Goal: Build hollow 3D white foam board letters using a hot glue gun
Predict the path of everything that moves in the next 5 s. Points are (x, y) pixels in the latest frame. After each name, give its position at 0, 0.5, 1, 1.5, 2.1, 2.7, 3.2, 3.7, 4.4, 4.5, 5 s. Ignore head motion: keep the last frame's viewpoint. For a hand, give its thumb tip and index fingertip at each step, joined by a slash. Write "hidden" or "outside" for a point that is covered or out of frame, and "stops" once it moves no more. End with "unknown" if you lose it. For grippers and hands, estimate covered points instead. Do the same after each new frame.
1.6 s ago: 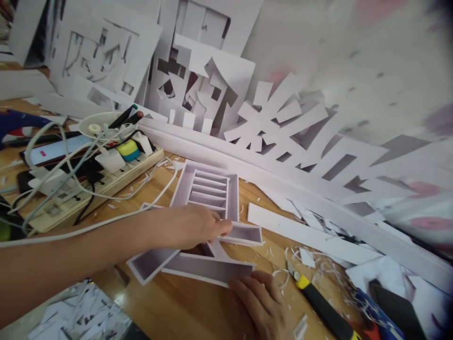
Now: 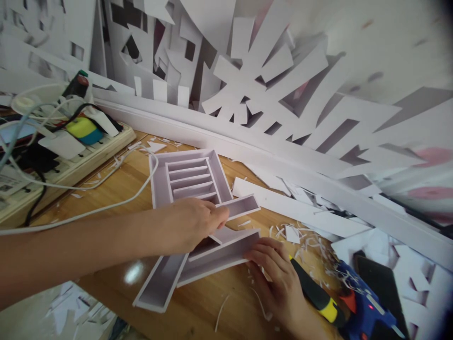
hollow white foam board letter: (191, 219) (191, 219) (191, 219) (184, 209) stops
small white foam board piece: (221, 232) (223, 233) (225, 234) (226, 238) (261, 215) (277, 208) (282, 217) stops
blue hot glue gun: (365, 302) (365, 302) (365, 302) (365, 302) (359, 292) (374, 271) (344, 277) (336, 268) (330, 268) (329, 268) (323, 273)
left hand: (202, 226)/(213, 232) (202, 225)/(212, 232) (201, 229)/(214, 235) (213, 226)/(225, 229) (255, 221)/(242, 209) (269, 210)/(267, 210) (270, 220)/(270, 218) stops
right hand: (251, 261)/(244, 258) (252, 261)/(244, 259) (252, 260)/(244, 259) (347, 311)/(346, 304) (353, 313)/(355, 325) (360, 289)/(341, 284) (330, 293)/(310, 273) (322, 280)/(307, 264) (316, 281)/(301, 266) (315, 282)/(299, 268) (311, 287)/(293, 274)

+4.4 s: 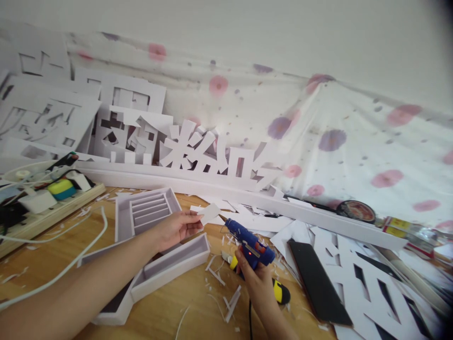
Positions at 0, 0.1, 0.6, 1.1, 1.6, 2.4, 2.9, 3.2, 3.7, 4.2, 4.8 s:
small white foam board piece: (209, 213) (209, 214) (208, 214) (209, 214) (209, 215) (209, 223) (210, 226) (210, 227) (211, 223) (206, 222) (207, 222)
blue hot glue gun: (250, 243) (249, 243) (245, 246) (241, 249) (240, 250) (260, 243) (261, 241) (262, 239) (265, 236) (263, 239) (259, 239)
left hand: (204, 218)/(201, 217) (204, 218)/(201, 217) (203, 218)/(201, 217) (202, 217)/(201, 216) (203, 219)/(201, 217) (204, 222)/(204, 217) (206, 223)/(206, 220) (206, 224)/(206, 221) (206, 223)/(207, 215) (207, 224)/(212, 220) (204, 224)/(213, 220)
right hand: (237, 250)/(237, 252) (237, 250)/(236, 254) (232, 253)/(231, 258) (228, 256)/(227, 259) (229, 258)/(229, 263) (254, 256)/(253, 264) (254, 253)/(252, 260) (255, 252)/(251, 255) (255, 246)/(253, 255) (251, 247)/(252, 252) (248, 248)/(249, 255)

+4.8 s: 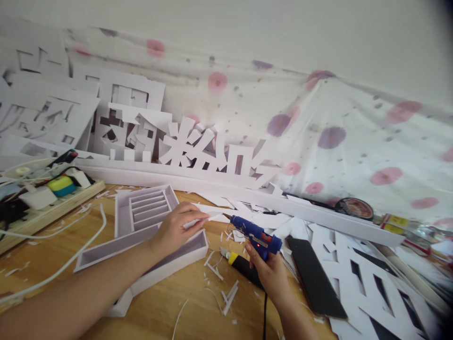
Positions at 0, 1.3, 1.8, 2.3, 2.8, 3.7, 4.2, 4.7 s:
hollow white foam board letter: (147, 240) (147, 240) (147, 240) (147, 240) (147, 240) (147, 240) (148, 239) (143, 271)
small white foam board piece: (205, 218) (203, 220) (203, 219) (196, 213) (181, 212) (186, 252) (214, 237) (175, 251)
blue hot glue gun: (256, 235) (249, 243) (253, 242) (286, 258) (283, 263) stops
left hand: (202, 220)/(211, 217) (202, 220)/(211, 217) (201, 219)/(210, 216) (199, 214)/(204, 210) (187, 211)/(195, 208) (181, 253)/(203, 239) (155, 232)/(160, 223) (165, 237)/(162, 236)
right hand: (245, 243)/(247, 250) (236, 252)/(240, 260) (240, 251)/(241, 252) (278, 265)/(280, 267) (288, 270)/(308, 254) (196, 254)/(192, 224) (220, 238)/(218, 239) (190, 241)/(187, 240)

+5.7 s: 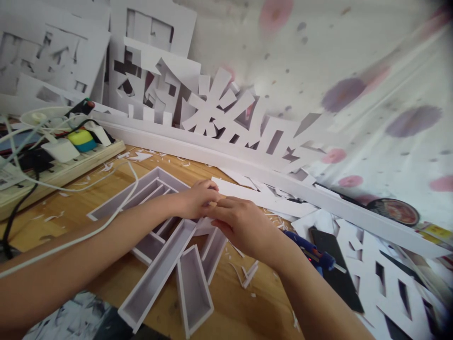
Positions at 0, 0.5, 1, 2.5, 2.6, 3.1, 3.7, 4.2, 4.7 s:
left hand: (214, 213)/(216, 212) (213, 211)/(216, 213) (211, 207)/(221, 210) (213, 208)/(220, 211) (214, 207)/(220, 211) (213, 207)/(221, 210) (214, 208)/(221, 211) (215, 209)/(220, 212) (199, 230)/(210, 208)
right hand: (217, 217)/(199, 220) (221, 219)/(214, 230) (208, 228)/(207, 233) (209, 228)/(207, 235) (209, 229)/(206, 236) (208, 229)/(207, 236) (208, 229)/(204, 235) stops

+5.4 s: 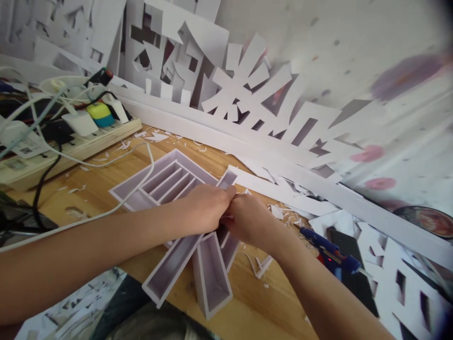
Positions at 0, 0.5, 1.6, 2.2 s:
left hand: (217, 214)/(229, 200) (219, 215)/(231, 199) (223, 220)/(227, 206) (208, 172)/(215, 165)
right hand: (228, 216)/(223, 220) (225, 217)/(220, 218) (242, 206)/(230, 207) (219, 218)/(222, 212)

